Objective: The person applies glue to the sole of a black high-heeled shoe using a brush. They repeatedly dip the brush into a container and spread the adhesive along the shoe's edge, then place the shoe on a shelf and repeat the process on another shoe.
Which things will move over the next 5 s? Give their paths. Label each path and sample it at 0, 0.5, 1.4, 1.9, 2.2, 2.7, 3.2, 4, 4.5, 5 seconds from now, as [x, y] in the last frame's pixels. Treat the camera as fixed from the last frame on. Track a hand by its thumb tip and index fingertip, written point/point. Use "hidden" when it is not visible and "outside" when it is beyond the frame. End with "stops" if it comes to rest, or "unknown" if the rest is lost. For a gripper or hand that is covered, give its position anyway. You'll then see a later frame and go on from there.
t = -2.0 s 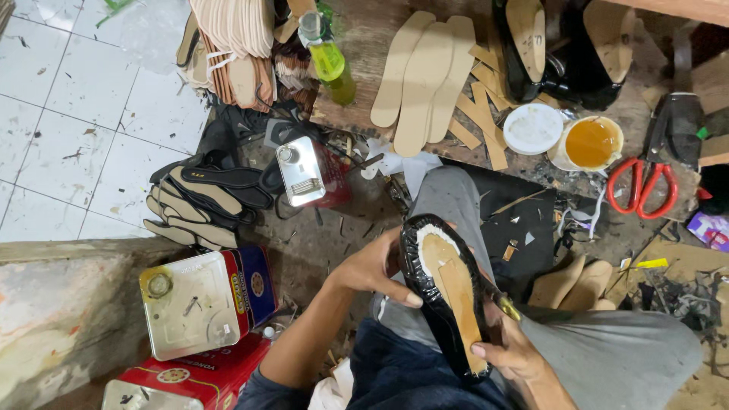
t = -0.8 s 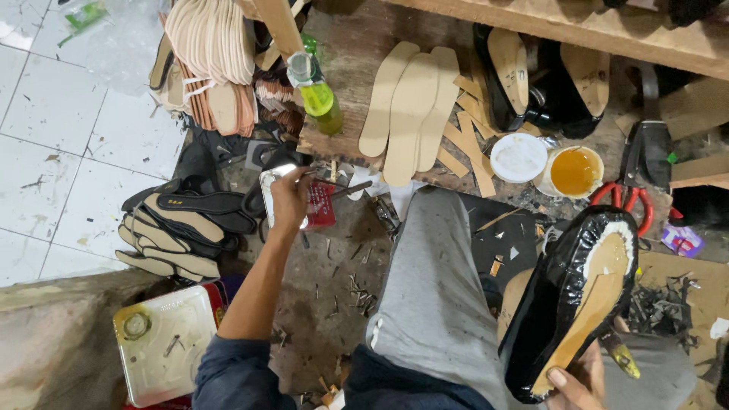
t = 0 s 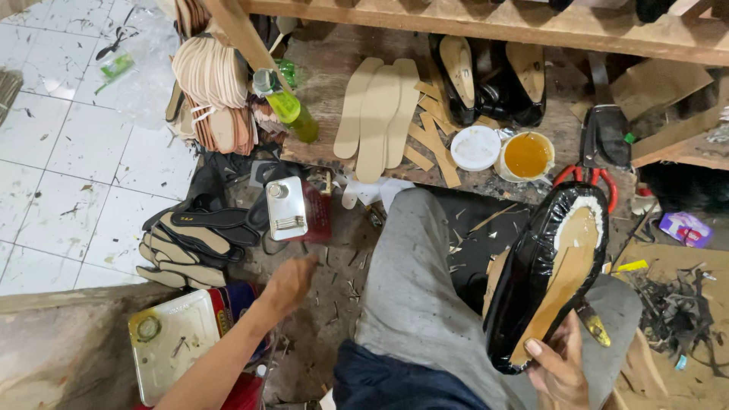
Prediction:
black patent high-heeled shoe with unfinished tan sole: [548, 276] [547, 280] [535, 274] [516, 267] [499, 265] [395, 264] [390, 293] [461, 290] [456, 295] [436, 289]
glue brush with dark handle and yellow tip: [587, 315] [584, 317] [573, 314] [560, 305] [560, 295] [584, 171] [562, 146] [634, 282] [644, 305] [656, 187]
left hand: [309, 270]/[316, 254] [337, 383]/[340, 367] [370, 361]/[366, 344] [376, 292]/[374, 267] [465, 272]/[490, 222] [358, 259]/[385, 234] [351, 286]/[378, 259] [426, 288]/[439, 238] [422, 305]/[433, 243] [399, 289]/[416, 240]
right hand: [531, 341]/[547, 292] [529, 343]/[546, 295] [519, 337]/[529, 291] [506, 333]/[520, 272] [498, 334]/[533, 245] [549, 176]/[556, 167] [538, 163]/[557, 168] [546, 253]/[561, 237] [544, 263]/[561, 243] [577, 188]/[584, 175]

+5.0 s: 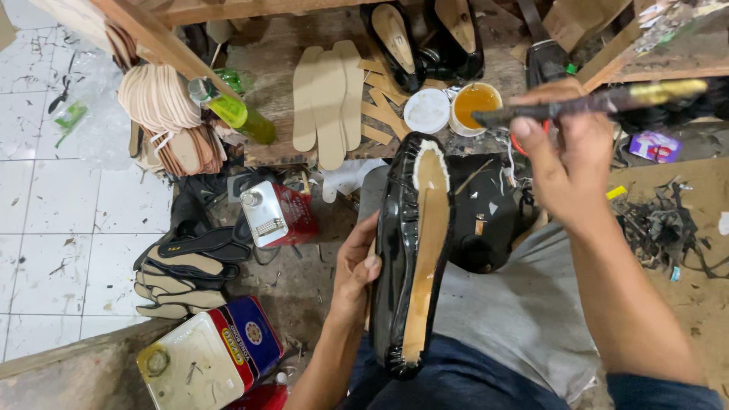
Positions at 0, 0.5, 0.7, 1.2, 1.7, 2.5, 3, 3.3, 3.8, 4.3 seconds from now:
black patent high-heeled shoe with unfinished tan sole: [415, 253] [399, 274] [401, 268] [438, 259] [453, 267] stops
glue brush with dark handle and yellow tip: [589, 104] [495, 99] [506, 100] [581, 187] [634, 204] [603, 252] [595, 270] [582, 268] [557, 294] [546, 303]
left hand: [377, 260]/[389, 212] [365, 276]/[374, 235] [370, 271]/[379, 230] [406, 268]/[411, 218] [421, 280]/[423, 221] [419, 281]/[424, 223] [422, 276]/[426, 221] [421, 273]/[428, 220] [422, 265]/[431, 218] [424, 257]/[436, 218]
right hand: [520, 123]/[523, 110] [487, 119]/[502, 114] [497, 120]/[510, 115] [509, 183]/[520, 161] [540, 196]/[547, 176] [525, 224]/[530, 205] [518, 229]/[531, 210] [515, 223]/[525, 208] [506, 252]/[508, 220] [511, 262]/[501, 227]

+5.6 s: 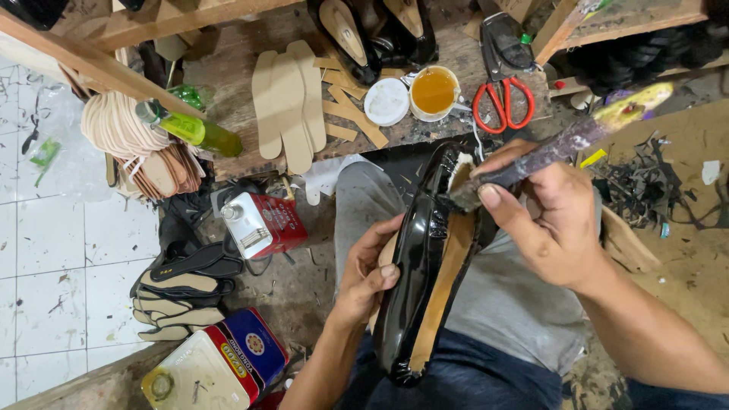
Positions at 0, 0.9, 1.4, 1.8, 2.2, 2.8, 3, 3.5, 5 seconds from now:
black patent high-heeled shoe with unfinished tan sole: [429, 262] [396, 254] [374, 230] [375, 228] [381, 219] [420, 207] [423, 215] [423, 218] [415, 189]
glue brush with dark handle and yellow tip: [558, 148] [493, 198] [474, 76] [448, 80] [473, 74] [549, 164] [551, 161] [569, 142] [528, 221]
left hand: [395, 273]/[408, 219] [362, 249]/[385, 220] [301, 283]/[345, 227] [367, 267]/[338, 227] [372, 254]/[349, 222] [401, 249]/[388, 230] [399, 256]/[392, 241] [395, 261]/[391, 249] [400, 233]/[388, 214]
right hand: [490, 193]/[487, 177] [452, 220]/[444, 205] [462, 97]/[472, 88] [443, 101]/[456, 93] [461, 107]/[476, 98] [480, 174]/[480, 154] [480, 173]/[478, 156] [488, 158]/[487, 144] [465, 214]/[477, 189]

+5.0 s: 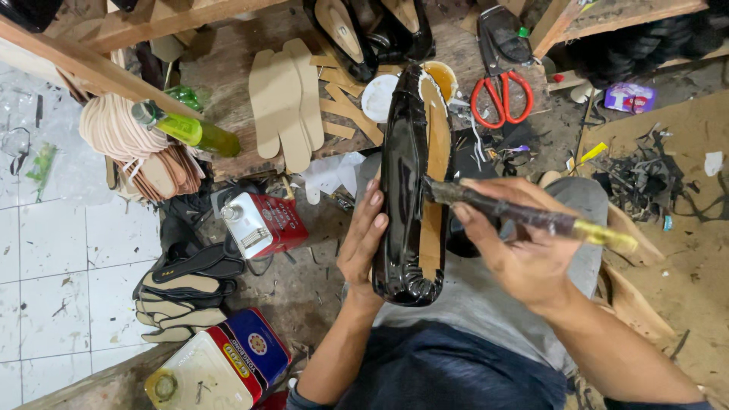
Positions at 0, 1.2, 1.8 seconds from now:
glue brush with dark handle and yellow tip: [527, 215] [535, 218] [547, 195]
right hand: [463, 209]/[475, 184] [459, 227]/[464, 201] [473, 202]/[472, 184]

